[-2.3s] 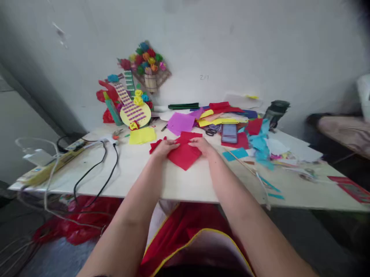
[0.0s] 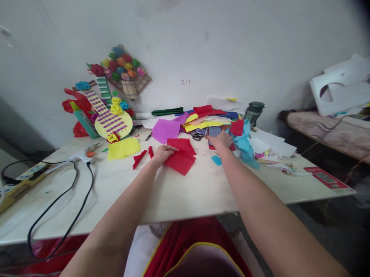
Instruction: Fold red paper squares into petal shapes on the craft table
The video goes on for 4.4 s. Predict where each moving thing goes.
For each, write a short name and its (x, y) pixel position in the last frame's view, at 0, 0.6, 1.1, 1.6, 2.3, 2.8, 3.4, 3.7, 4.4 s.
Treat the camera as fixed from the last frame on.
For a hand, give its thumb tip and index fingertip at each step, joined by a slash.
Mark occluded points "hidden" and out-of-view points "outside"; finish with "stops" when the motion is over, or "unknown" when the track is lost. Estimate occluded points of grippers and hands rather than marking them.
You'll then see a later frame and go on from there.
smartphone: (215, 135) (215, 134) (215, 133) (217, 127) (214, 124) (214, 124) (215, 123) (218, 123) (217, 119)
right hand: (208, 136)/(223, 132) (206, 136)/(219, 132) (207, 137)/(220, 128) (210, 137)/(222, 123) (210, 134)/(218, 122) (210, 134)/(218, 122) (210, 134)/(220, 122) (212, 131)/(225, 122) (213, 127)/(225, 114)

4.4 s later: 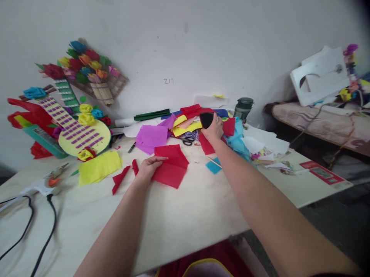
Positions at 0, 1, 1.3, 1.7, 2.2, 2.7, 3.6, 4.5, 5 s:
red paper square: (171, 171) (168, 169) (168, 175) (169, 177) (170, 179) (170, 179) (170, 178) (171, 179) (170, 182)
smartphone: (207, 121) (210, 132) stops
left hand: (165, 162)/(166, 158) (157, 160)/(160, 153) (160, 165)/(164, 159) (160, 168)/(162, 161) (160, 170)/(162, 163) (159, 170)/(162, 163) (162, 170)/(163, 159) (164, 172)/(164, 168) (167, 170)/(165, 172)
right hand: (203, 129)/(215, 114) (172, 136)/(171, 143) (174, 146)/(167, 157) (175, 166)/(171, 161) (173, 165)/(169, 162) (174, 164)/(170, 161) (171, 164)/(171, 162) (169, 163)/(175, 165) (167, 167)/(171, 168)

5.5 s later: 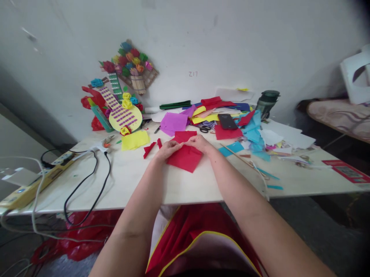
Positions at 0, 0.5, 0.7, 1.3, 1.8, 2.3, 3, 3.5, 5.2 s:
red paper square: (185, 157) (183, 147) (183, 147) (183, 151) (183, 153) (183, 155) (182, 153) stops
left hand: (183, 146)/(179, 150) (179, 139)/(174, 144) (179, 139)/(174, 143) (178, 137)/(177, 144) (180, 137)/(173, 144) (178, 140)/(175, 145) (177, 137)/(174, 144) (177, 139)/(174, 144) (172, 136)/(173, 143)
right hand: (184, 144)/(191, 146) (189, 132)/(186, 137) (185, 139)/(184, 138) (183, 147)/(183, 141) (182, 148)/(182, 143) (182, 150)/(181, 144) (183, 143)/(185, 143) (183, 141)/(184, 142) (187, 142)/(183, 143)

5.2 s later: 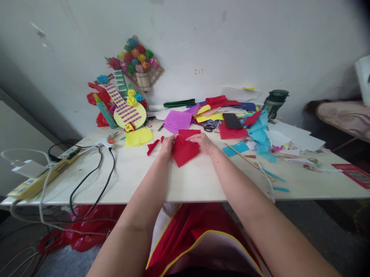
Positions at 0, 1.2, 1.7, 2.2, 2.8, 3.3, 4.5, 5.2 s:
left hand: (176, 134)/(176, 140) (183, 136)/(181, 142) (183, 137)/(184, 141) (185, 139)/(182, 143) (185, 138)/(179, 143) (186, 138)/(183, 140) (184, 137)/(179, 141) (183, 136)/(182, 141)

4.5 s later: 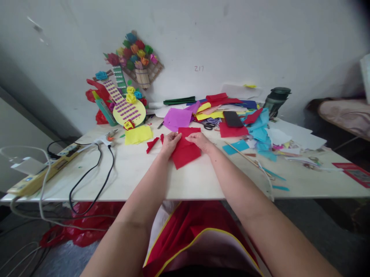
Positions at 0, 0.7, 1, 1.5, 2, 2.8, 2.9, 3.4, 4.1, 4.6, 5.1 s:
red paper square: (186, 152) (185, 150) (183, 143) (185, 141) (187, 143) (187, 143) (187, 142) (186, 143) stops
left hand: (184, 135)/(179, 139) (182, 134)/(182, 139) (174, 129)/(174, 137) (176, 132)/(175, 137) (181, 138)/(180, 140) (183, 135)/(181, 142) (183, 135)/(180, 141) (179, 133)/(179, 139) (178, 134)/(178, 138) (176, 134)/(177, 137) unknown
right hand: (185, 138)/(189, 142) (186, 137)/(190, 140) (189, 130)/(189, 135) (190, 131)/(191, 133) (189, 132)/(193, 136) (191, 127)/(193, 138) (192, 127)/(192, 137) (187, 134)/(188, 136) (187, 136)/(185, 132) (191, 138)/(185, 136) (191, 138)/(185, 138)

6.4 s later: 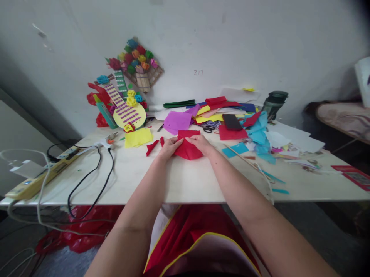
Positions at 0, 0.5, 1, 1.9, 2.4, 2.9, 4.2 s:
left hand: (185, 140)/(185, 143) (185, 140)/(187, 141) (185, 141)/(185, 142) (184, 140)/(181, 142) (178, 137)/(178, 142) (181, 139)/(179, 143) (177, 133)/(175, 139)

